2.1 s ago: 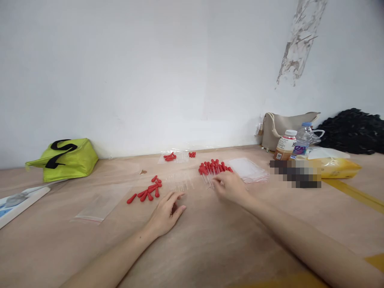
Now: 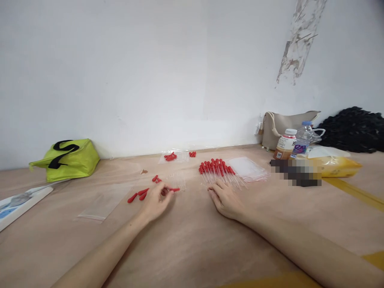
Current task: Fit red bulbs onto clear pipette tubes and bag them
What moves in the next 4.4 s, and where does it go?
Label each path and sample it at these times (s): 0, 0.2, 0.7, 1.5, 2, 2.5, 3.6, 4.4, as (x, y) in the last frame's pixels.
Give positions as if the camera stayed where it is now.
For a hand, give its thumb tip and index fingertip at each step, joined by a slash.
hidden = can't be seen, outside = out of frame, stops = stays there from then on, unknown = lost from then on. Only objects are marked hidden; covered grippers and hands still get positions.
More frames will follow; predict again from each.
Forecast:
red rubber bulb: (175, 190) (182, 204) (182, 200) (182, 208) (185, 207) (196, 172) stops
clear pipette tube: (207, 188) (206, 190) (195, 199) (194, 206) (194, 208) (198, 178) hidden hidden
red rubber bulb: hidden hidden hidden hidden hidden hidden (168, 188) (181, 200)
clear pipette tube: hidden hidden hidden hidden hidden hidden (186, 178) (193, 195)
left hand: (169, 191)/(170, 191) (181, 205)/(185, 201) (184, 201)/(186, 202) (188, 209)/(187, 214) (185, 206)/(188, 202) (136, 194)/(138, 190) (166, 189)/(171, 187) (184, 202)/(184, 203)
right hand: (212, 191)/(208, 191) (212, 193)/(208, 194) (202, 202)/(197, 203) (200, 206)/(198, 209) (199, 208)/(201, 211) (198, 178)/(198, 175) (189, 184)/(188, 182) (202, 200)/(193, 194)

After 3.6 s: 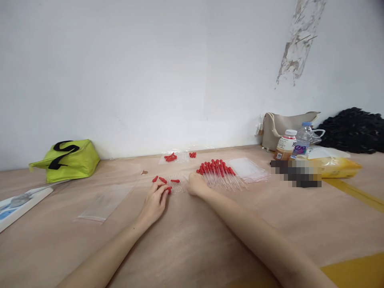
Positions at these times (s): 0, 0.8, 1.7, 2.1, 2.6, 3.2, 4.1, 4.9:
red rubber bulb: (168, 189) (181, 201) (184, 207) (182, 209) (184, 206) (197, 169) hidden hidden
clear pipette tube: (186, 179) (194, 196) (194, 204) (193, 207) (192, 206) (199, 178) hidden hidden
left hand: (167, 190)/(171, 188) (184, 203)/(185, 204) (187, 207)/(190, 211) (187, 209)/(188, 212) (185, 208)/(190, 208) (166, 193)/(166, 189) (169, 192)/(170, 190) (169, 188)/(168, 190)
right hand: (190, 185)/(189, 183) (202, 200)/(193, 195) (201, 203)/(195, 203) (199, 207)/(199, 211) (196, 208)/(196, 211) (202, 176)/(200, 173) (176, 181)/(177, 180) (183, 181)/(186, 177)

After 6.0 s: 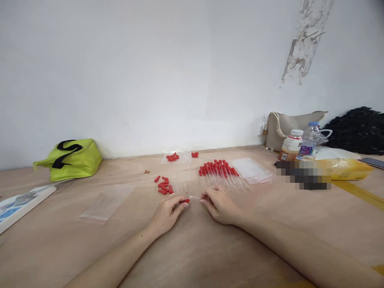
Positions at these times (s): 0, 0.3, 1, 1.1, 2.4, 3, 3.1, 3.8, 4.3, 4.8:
red rubber bulb: (184, 201) (184, 200) (187, 210) (187, 210) (225, 169) hidden hidden hidden hidden hidden
clear pipette tube: (196, 198) (195, 201) (196, 207) (196, 208) (229, 177) hidden hidden hidden hidden hidden
red rubber bulb: hidden hidden hidden hidden hidden (165, 190) (165, 191) (190, 208) (186, 203) (187, 202)
clear pipette tube: hidden hidden hidden hidden hidden hidden (186, 186) (199, 182) (206, 195) (199, 203)
left hand: (187, 203)/(189, 203) (186, 203)/(189, 204) (190, 210)/(190, 213) (190, 211)/(190, 214) (168, 193)/(168, 188) (172, 192)/(169, 190) (172, 192)/(169, 190) (183, 210)/(189, 208) (188, 205)/(192, 205) (189, 205)/(192, 205)
right hand: (204, 201)/(204, 201) (203, 204)/(203, 204) (204, 205)/(204, 208) (203, 206)/(205, 211) (223, 170)/(225, 176) (193, 182)/(195, 183) (187, 181)/(190, 182) (203, 185)/(202, 186) (217, 199)/(212, 200) (209, 205)/(207, 208)

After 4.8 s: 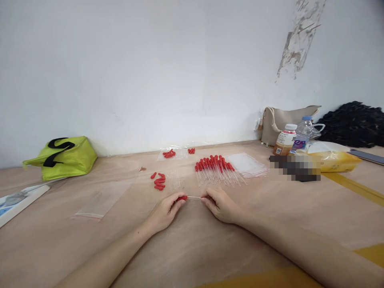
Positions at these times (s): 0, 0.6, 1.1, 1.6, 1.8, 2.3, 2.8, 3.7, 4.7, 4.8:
red rubber bulb: (182, 198) (182, 207) (183, 211) (212, 168) (213, 160) (212, 162) hidden hidden hidden hidden
clear pipette tube: (195, 198) (195, 205) (194, 209) (217, 176) (217, 169) (215, 171) hidden hidden hidden hidden
red rubber bulb: (153, 175) (153, 175) (153, 175) (153, 175) (153, 175) (153, 175) (154, 176) (179, 202) (179, 197) (178, 198)
clear pipette tube: hidden hidden hidden hidden hidden hidden (179, 181) (201, 177) (190, 196) (189, 198)
left hand: (184, 201)/(188, 200) (187, 208)/(189, 211) (188, 212)/(190, 214) (176, 197)/(177, 194) (173, 194)/(169, 199) (163, 189)/(160, 185) (155, 180)/(155, 174) (179, 202)/(176, 203) (183, 199)/(185, 199) (183, 200)/(185, 202)
right hand: (204, 200)/(203, 203) (204, 204)/(203, 208) (199, 207)/(206, 215) (213, 175)/(215, 182) (213, 163)/(215, 170) (212, 165)/(214, 169) (182, 176)/(185, 178) (204, 179)/(201, 176) (198, 198)/(197, 201) (198, 199)/(197, 202)

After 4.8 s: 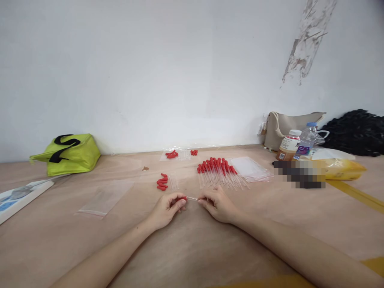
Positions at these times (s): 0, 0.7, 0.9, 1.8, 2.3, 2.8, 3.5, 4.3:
red rubber bulb: (182, 198) (183, 206) (182, 202) (196, 169) stops
clear pipette tube: (193, 199) (194, 205) (192, 202) (197, 178) hidden hidden (197, 178) (197, 178)
red rubber bulb: hidden hidden hidden hidden (158, 187) (155, 189) (184, 199) (185, 206)
clear pipette tube: hidden hidden hidden hidden (177, 183) (181, 181) (197, 196) (195, 204)
left hand: (186, 200)/(188, 203) (189, 207)/(191, 211) (186, 204)/(190, 204) (164, 185)/(161, 185) (162, 189)/(162, 187) (165, 187)/(162, 185) (186, 202)/(189, 203) (188, 206)/(190, 211)
right hand: (201, 200)/(199, 203) (199, 203)/(203, 210) (197, 202)/(200, 208) (197, 176)/(197, 171) (180, 177)/(182, 179) (184, 177)/(186, 177) (206, 200)/(201, 199) (205, 203)/(199, 204)

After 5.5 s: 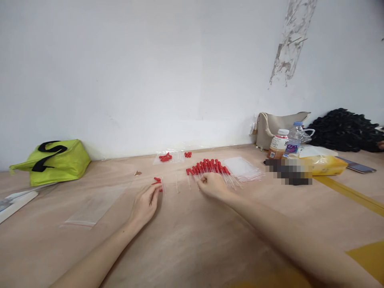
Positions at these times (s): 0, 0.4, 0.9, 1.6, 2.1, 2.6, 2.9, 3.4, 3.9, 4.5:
red rubber bulb: hidden (156, 189) (155, 189) (165, 192) (178, 204) (177, 205) (177, 214) (178, 215) (185, 191) (195, 168)
clear pipette tube: (178, 186) (178, 186) (177, 187) (186, 183) (191, 202) (188, 207) (188, 212) (188, 214) (194, 199) (196, 177)
left hand: (159, 192)/(164, 187) (155, 191)/(158, 187) (156, 189)/(156, 190) (164, 195)/(169, 192) (180, 207)/(183, 207) (181, 207)/(183, 210) (184, 214)/(185, 218) (184, 215)/(184, 219) (167, 198)/(170, 188) (154, 189)/(156, 186)
right hand: (200, 181)/(201, 187) (192, 177)/(194, 181) (179, 179)/(183, 179) (187, 180)/(188, 180) (198, 204)/(195, 204) (196, 209)/(193, 210) (196, 209)/(193, 211) (193, 211)/(196, 218) (199, 198)/(200, 204) (197, 174)/(198, 173)

